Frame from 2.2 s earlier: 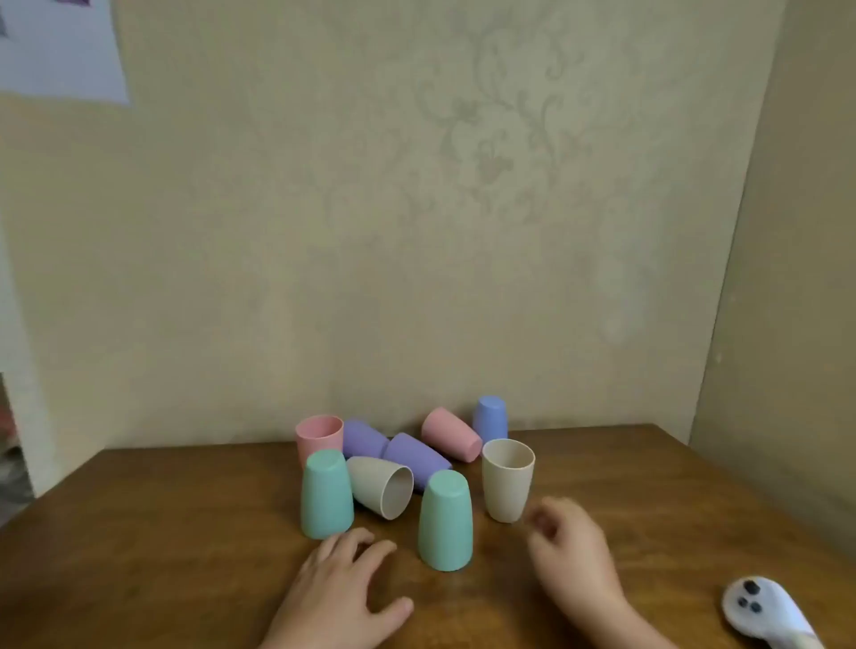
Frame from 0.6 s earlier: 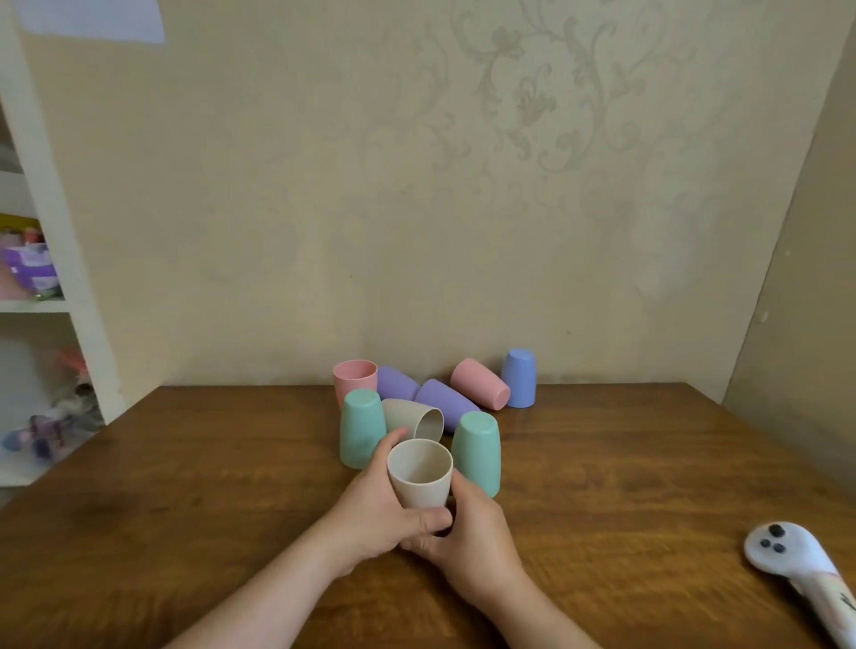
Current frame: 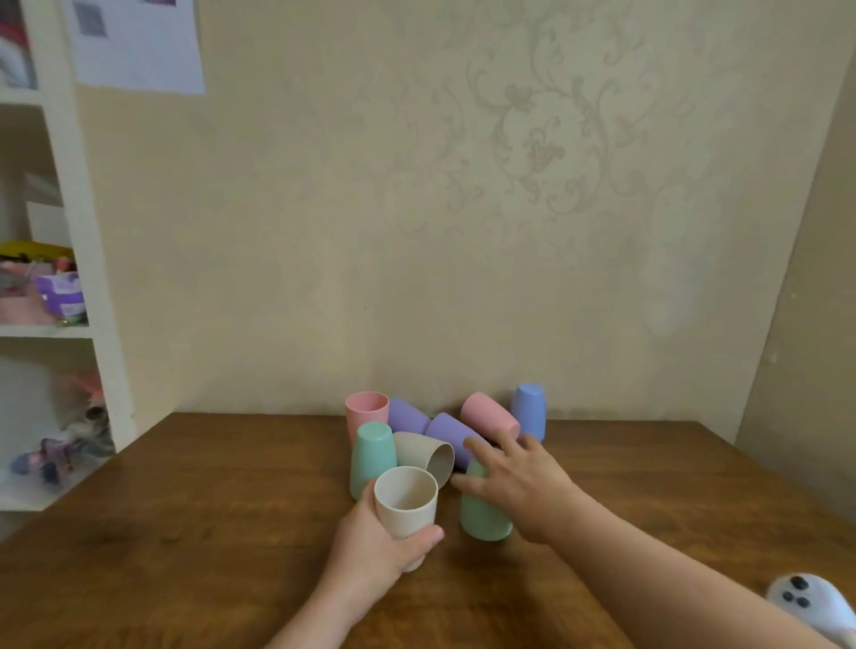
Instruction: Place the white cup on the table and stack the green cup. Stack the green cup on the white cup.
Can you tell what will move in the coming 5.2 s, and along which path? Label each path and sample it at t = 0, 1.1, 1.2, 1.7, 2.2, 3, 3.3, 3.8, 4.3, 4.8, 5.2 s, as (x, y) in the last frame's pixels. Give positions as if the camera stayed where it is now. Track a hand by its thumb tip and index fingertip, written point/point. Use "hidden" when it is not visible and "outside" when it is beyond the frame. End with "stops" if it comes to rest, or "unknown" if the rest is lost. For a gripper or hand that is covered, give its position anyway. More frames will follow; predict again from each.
white cup: (405, 511) (423, 509) (421, 518) (437, 523) (481, 502) (481, 502) (480, 502) (481, 501) (489, 503) (485, 504) (480, 501)
green cup: (486, 508) (460, 420) (434, 443) (441, 471) (492, 458) (491, 458) (490, 457) (495, 455) (510, 468) (500, 466) (496, 465)
green cup: (373, 458) (373, 458) (373, 458) (373, 458) (376, 448) (341, 473) (353, 464) (422, 375) (485, 426) stops
left hand: (440, 537)/(407, 494) (456, 547)/(422, 490) (456, 548)/(424, 490) (457, 565)/(436, 500) (403, 510)/(417, 512) (320, 496)/(343, 440) (374, 497)/(342, 452) (463, 389)/(400, 349) (503, 450)/(473, 389) (491, 470)/(468, 400) (391, 477)/(414, 423)
right hand: (512, 500)/(454, 462) (435, 434)/(463, 400) (414, 467)/(439, 428) (412, 528)/(439, 470) (455, 516)/(482, 475) (453, 514)/(483, 472) (453, 516)/(482, 472) (454, 519)/(493, 451) stops

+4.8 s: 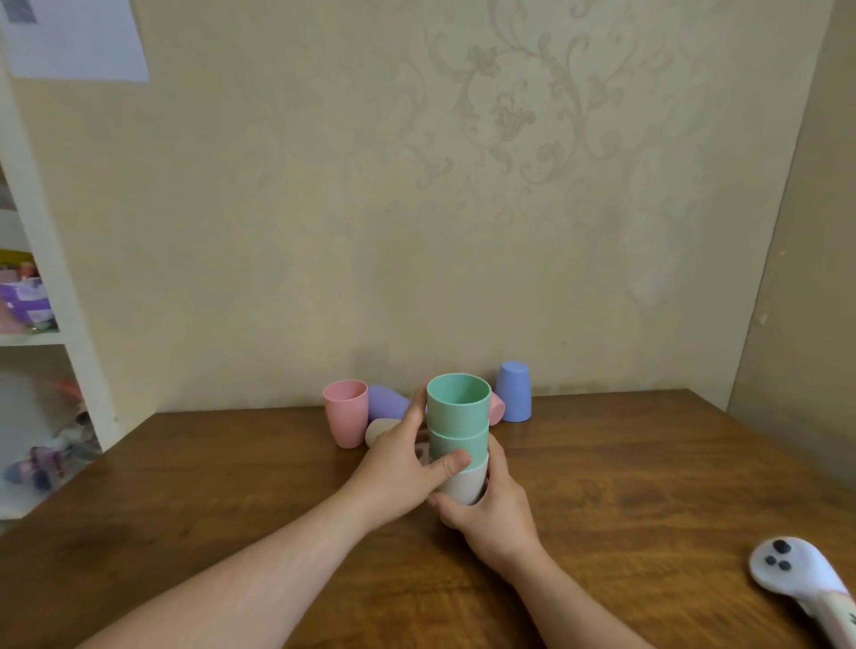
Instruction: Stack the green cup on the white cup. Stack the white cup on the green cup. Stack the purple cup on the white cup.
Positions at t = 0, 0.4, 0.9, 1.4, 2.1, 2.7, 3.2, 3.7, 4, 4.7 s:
white cup: (461, 487) (456, 484) (456, 482) (456, 483) (457, 483) (456, 481) (456, 481) (456, 482) (455, 481) (433, 485)
green cup: (459, 450) (457, 450) (457, 449) (456, 448) (457, 447) (457, 446) (457, 446) (457, 446) (458, 447) (435, 435)
green cup: (457, 407) (457, 406) (456, 405) (456, 406) (460, 415) (455, 416) (455, 415) (454, 415) (453, 415) (434, 404)
white cup: (381, 432) (381, 432) (396, 457) (365, 447) (455, 381) (451, 382) (445, 381) (439, 382) (439, 380) (428, 360)
purple cup: (409, 428) (409, 428) (409, 428) (409, 428) (409, 428) (409, 428) (403, 456) (362, 459) (366, 460) (381, 256)
left hand: (464, 453)/(440, 382) (370, 465)/(392, 410) (386, 486)/(395, 426) (393, 458)/(369, 405) (473, 398)/(449, 339) (428, 371)/(413, 358) (399, 428)/(382, 440) (393, 459)/(368, 414) (401, 474)/(367, 432) (419, 267)/(372, 239)
right hand: (430, 502)/(467, 427) (429, 502)/(466, 428) (431, 500)/(467, 431) (430, 499)/(465, 431) (429, 494)/(464, 440) (430, 494)/(464, 438) (429, 495)/(465, 437) (429, 494)/(462, 439) (426, 498)/(461, 438) (406, 458)/(442, 420)

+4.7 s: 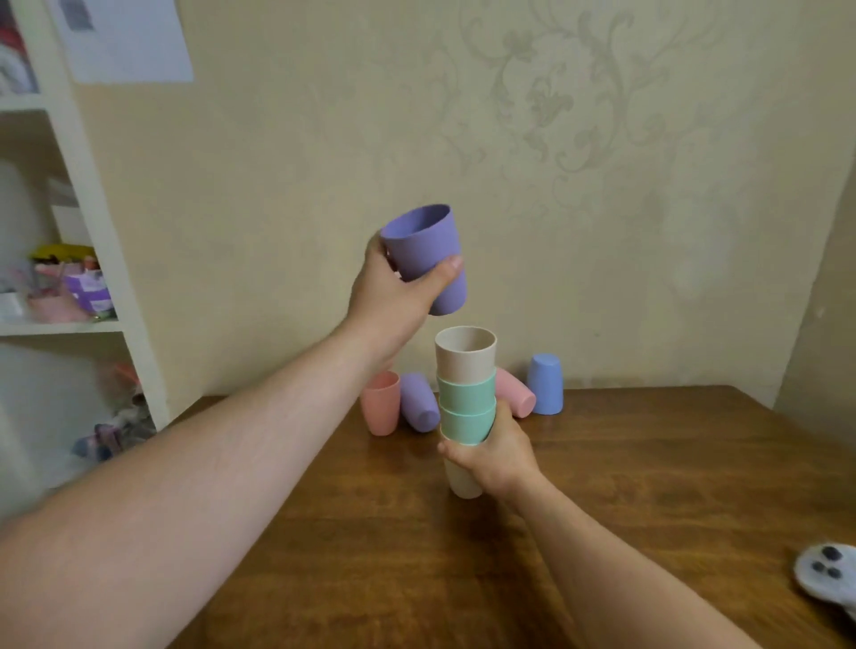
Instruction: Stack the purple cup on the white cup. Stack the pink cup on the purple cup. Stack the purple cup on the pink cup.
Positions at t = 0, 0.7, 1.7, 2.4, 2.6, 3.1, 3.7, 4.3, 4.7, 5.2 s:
white cup: (464, 474) (462, 471) (463, 470) (464, 467) (464, 468) (464, 469) (384, 457) (371, 458) (393, 463) (431, 461)
green cup: (467, 426) (466, 424) (468, 424) (460, 430) (458, 430) (459, 430) (383, 422) (370, 419) (392, 421) (421, 430)
green cup: (467, 396) (466, 393) (467, 393) (465, 395) (464, 396) (464, 395) (373, 391) (360, 388) (384, 392) (408, 399)
white cup: (465, 355) (466, 362) (468, 360) (466, 363) (465, 364) (464, 363) (369, 361) (361, 359) (385, 361) (409, 368)
purple cup: (427, 257) (465, 319) (464, 320) (463, 320) (463, 320) (470, 331) (361, 327) (353, 323) (378, 327) (407, 333)
pink cup: (381, 403) (381, 403) (358, 428) (349, 327) (410, 227) (457, 282) (352, 288) (346, 285) (374, 287) (406, 291)
purple cup: (419, 401) (419, 401) (419, 401) (419, 401) (419, 401) (419, 401) (419, 401) (398, 384) (433, 406) (485, 437)
left hand: (453, 261)/(407, 233) (410, 331)/(402, 316) (376, 423)/(355, 409) (383, 326)/(342, 311) (430, 227)/(405, 219) (493, 307)/(466, 286) (403, 409)/(382, 387) (384, 409)/(361, 383) (408, 415)/(384, 384) (433, 407)/(381, 351)
right hand: (438, 447)/(474, 411) (438, 442)/(469, 403) (438, 443)/(471, 403) (435, 409)/(463, 382) (434, 412)/(463, 380) (435, 413)/(465, 379) (450, 479)/(450, 416) (394, 392)/(423, 361) (445, 443)/(451, 406) (475, 478)/(496, 417)

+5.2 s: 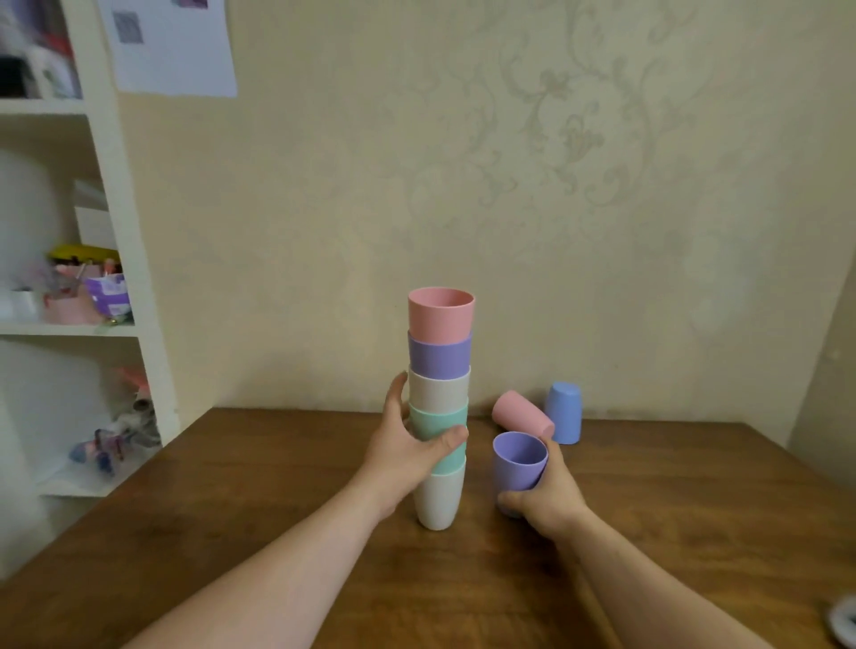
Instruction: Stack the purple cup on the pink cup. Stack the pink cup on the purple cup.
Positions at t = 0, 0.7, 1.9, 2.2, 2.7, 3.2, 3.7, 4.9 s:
green cup: (445, 456) (442, 456) (453, 454) (464, 441) (468, 425) (471, 449) (475, 462) (490, 438)
green cup: (439, 424) (451, 425) (444, 422) (456, 406) (464, 393) (462, 413) (469, 428) (486, 412)
white cup: (439, 392) (445, 392) (457, 379) stops
purple cup: (440, 357) (443, 358) (461, 344) stops
pink cup: (441, 316) (441, 316) (446, 318) (476, 312) stops
purple cup: (518, 468) (517, 470) (448, 278) (486, 274) stops
pink cup: (523, 415) (523, 415) (523, 415) (523, 415) (503, 421) (537, 456) (551, 181) (501, 240)
left hand: (465, 434)/(411, 374) (472, 373)/(424, 321) (476, 428)/(433, 382) (488, 417)/(443, 374) (492, 407)/(452, 365) (490, 429)/(451, 383) (503, 444)/(454, 390) (517, 422)/(470, 376)
right hand: (500, 509)/(520, 446) (489, 483)/(520, 442) (425, 311)/(448, 282) (495, 335)/(511, 306) (501, 439)/(515, 399) (518, 476)/(548, 423) (528, 190)/(578, 161) (525, 311)/(500, 261)

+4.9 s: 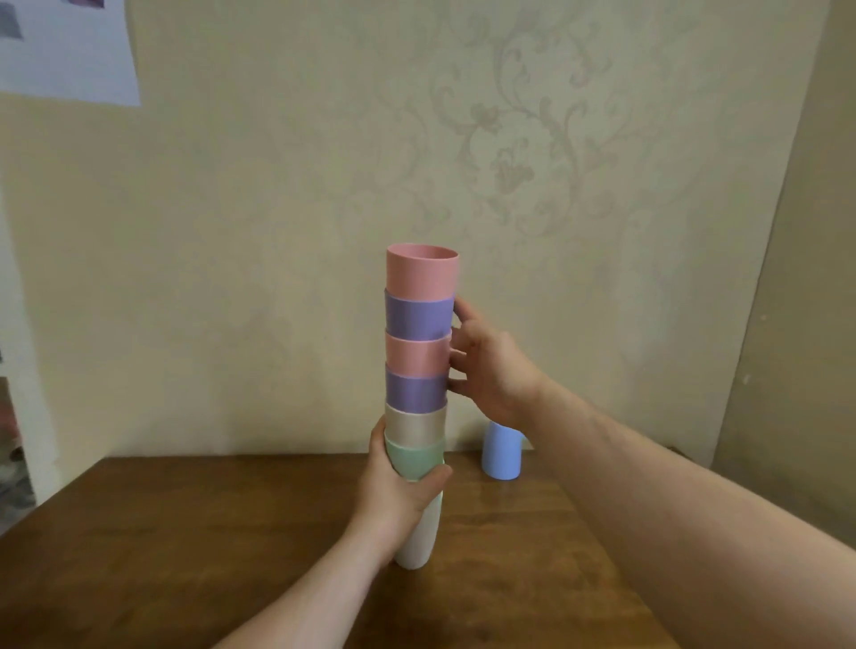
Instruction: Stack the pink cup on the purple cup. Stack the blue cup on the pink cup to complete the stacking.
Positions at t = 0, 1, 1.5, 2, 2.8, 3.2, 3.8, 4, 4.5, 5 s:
white cup: (419, 538) (419, 538) (419, 538) (419, 538) (419, 538) (419, 538) (419, 538) (408, 549) (405, 509) (409, 479)
green cup: (420, 487) (429, 472) (420, 520) (419, 522) (409, 519) (409, 519) (416, 514) (409, 514) (403, 477) (409, 443)
green cup: (415, 459) (420, 440) (411, 479) (414, 476) (409, 484) (409, 484) (422, 483) (413, 481) (401, 449) (410, 417)
white cup: (415, 427) (415, 427) (415, 427) (415, 427) (415, 427) (415, 427) (417, 443) (415, 445) (399, 420) (411, 389)
purple cup: (416, 393) (416, 393) (416, 393) (416, 393) (416, 393) (416, 393) (417, 406) (417, 405) (397, 389) (413, 361)
pink cup: (417, 357) (417, 357) (417, 357) (417, 357) (415, 366) (411, 365) (413, 370) (419, 369) (394, 356) (413, 330)
purple cup: (419, 317) (419, 317) (419, 317) (419, 317) (419, 317) (419, 317) (421, 323) (420, 326) (390, 318) (414, 297)
pink cup: (421, 272) (421, 272) (421, 272) (421, 272) (421, 272) (421, 272) (425, 280) (422, 280) (386, 276) (415, 262)
blue cup: (503, 451) (497, 465) (487, 516) (506, 524) (510, 192) (410, 210) (428, 228) (427, 229) (380, 223) (416, 222)
left hand: (448, 467)/(401, 417) (451, 455)/(403, 405) (446, 494)/(396, 431) (448, 490)/(409, 438) (452, 356)/(426, 339) (449, 350)/(423, 336) (451, 464)/(416, 405) (429, 593)/(409, 530) (422, 535)/(404, 493) (419, 497)/(401, 463)
right hand: (451, 351)/(427, 295) (494, 469)/(515, 446) (464, 527)/(500, 495) (482, 552)/(527, 505) (475, 190)/(551, 165) (374, 241)/(430, 193) (390, 351)/(430, 284) (392, 525)/(418, 453) (390, 515)/(405, 462) (394, 476)/(412, 438)

